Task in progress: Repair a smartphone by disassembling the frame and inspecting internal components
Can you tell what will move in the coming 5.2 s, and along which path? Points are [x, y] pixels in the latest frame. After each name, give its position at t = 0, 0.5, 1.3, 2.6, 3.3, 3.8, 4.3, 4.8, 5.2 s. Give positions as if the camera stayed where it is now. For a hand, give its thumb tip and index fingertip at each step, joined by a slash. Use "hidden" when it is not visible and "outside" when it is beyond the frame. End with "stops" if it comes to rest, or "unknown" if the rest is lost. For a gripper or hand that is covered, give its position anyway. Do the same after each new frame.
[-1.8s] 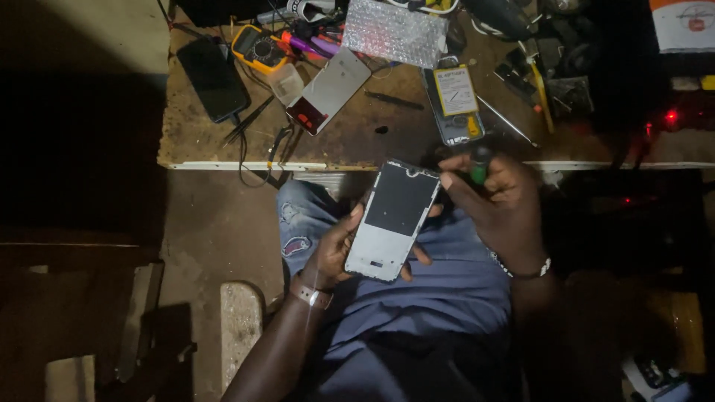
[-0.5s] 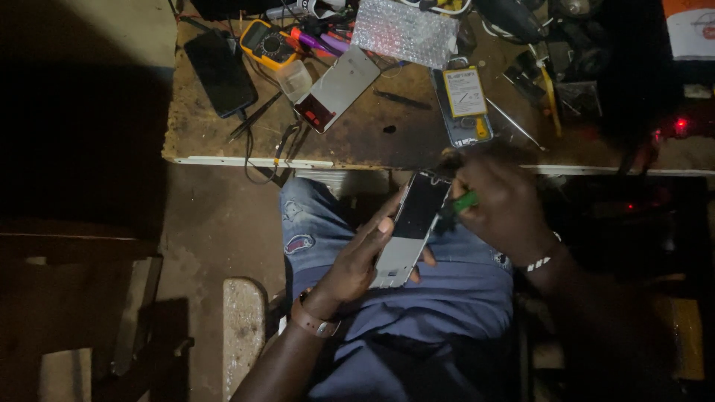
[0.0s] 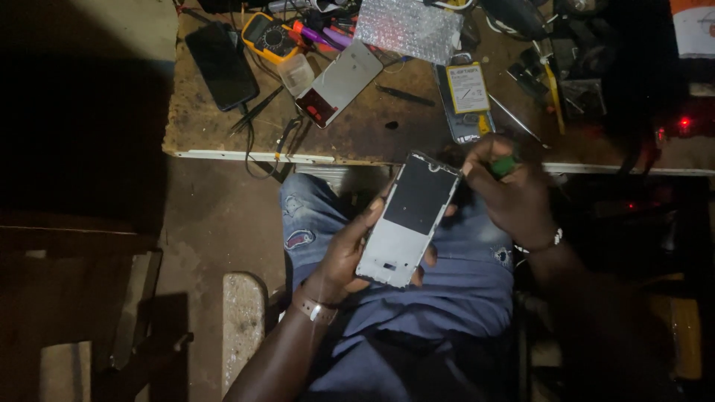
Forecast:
black and silver smartphone frame: [408, 220] [419, 193] [422, 202] [439, 211] [441, 220] [440, 218] [418, 216] [423, 223] [430, 228]
green-handled screwdriver: [503, 165] [490, 150] [504, 163] [468, 193] [466, 204] [494, 196] [537, 174] [493, 201] [520, 201]
left hand: [383, 201]/[424, 173] [399, 178]/[427, 162] [404, 187]/[423, 167] [428, 204]/[436, 179] [444, 205]/[447, 173] [434, 204]/[442, 172] [405, 193]/[419, 162] [400, 208]/[423, 171] [408, 215]/[431, 174]
right hand: [470, 165]/[470, 174] [467, 153]/[467, 159] [480, 161]/[478, 179] [470, 177]/[472, 174] [467, 188]/[472, 185] [476, 181]/[483, 187] [508, 167]/[510, 168] [467, 196]/[470, 174] [482, 195]/[465, 182]

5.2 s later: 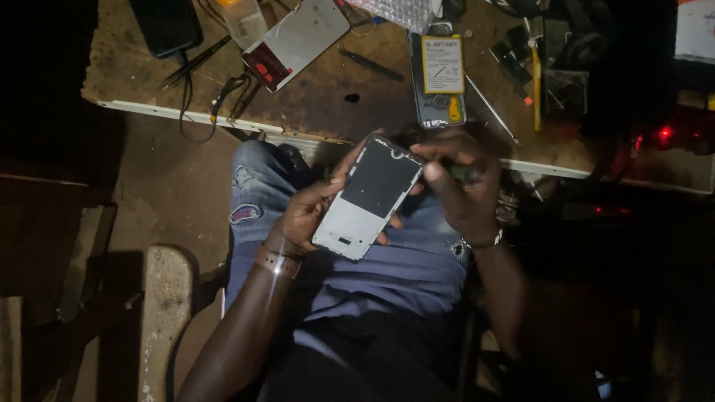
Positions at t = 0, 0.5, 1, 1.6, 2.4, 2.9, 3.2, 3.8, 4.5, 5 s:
black and silver smartphone frame: [369, 197] [383, 208] [391, 136] [381, 122] [375, 121] [374, 116] [373, 120] stops
green-handled screwdriver: [470, 175] [470, 154] [500, 140] [447, 110] [432, 111] [434, 107] [433, 111] [425, 111] [432, 114] [438, 114]
left hand: [343, 179]/[379, 134] [354, 188]/[393, 137] [378, 107]/[406, 69] [390, 86]/[398, 66] [385, 88]/[397, 71] [389, 86]/[403, 67] [384, 86]/[398, 68] [386, 93]/[400, 76] stops
right hand: [429, 164]/[414, 147] [437, 143]/[450, 149] [466, 133]/[458, 111] [434, 100]/[428, 86] [410, 104]/[410, 91] [415, 97]/[415, 84] [415, 100]/[414, 88] [407, 99]/[403, 86] [412, 104]/[410, 94] [413, 101]/[411, 90]

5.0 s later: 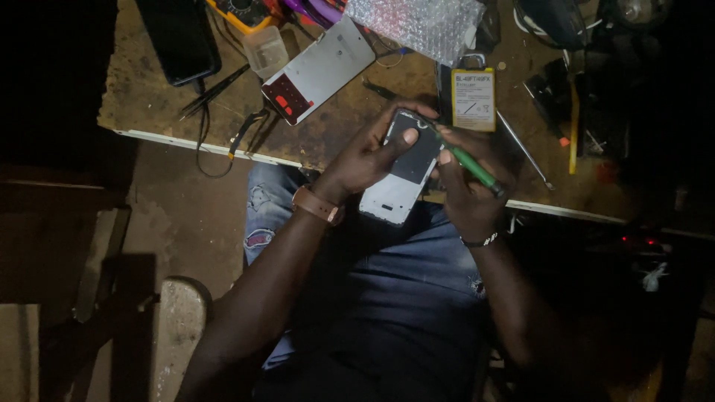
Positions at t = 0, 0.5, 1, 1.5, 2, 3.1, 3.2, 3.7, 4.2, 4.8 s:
black and silver smartphone frame: [401, 168] [401, 167] [403, 168] [401, 170] [404, 166] [403, 161] [403, 161] [402, 162] [397, 164] [377, 165]
green-handled screwdriver: [471, 166] [466, 161] [471, 165] [456, 161] [552, 173] [441, 155] [440, 156] [439, 155] [446, 154] [410, 189]
left hand: [419, 136]/[436, 116] [419, 130]/[434, 109] [421, 134]/[437, 115] [421, 133]/[436, 116] [413, 125]/[434, 113] [380, 83]/[378, 90] [373, 84]/[368, 96] [386, 96]/[387, 98] [375, 107]/[412, 97] [349, 119]/[368, 117]
right hand: [444, 149]/[444, 136] [444, 144]/[440, 132] [447, 147]/[444, 135] [438, 145]/[435, 131] [516, 158]/[518, 159] [416, 142]/[423, 160] [415, 141]/[422, 157] [414, 145]/[421, 150] [422, 153]/[420, 170] [387, 180]/[381, 179]

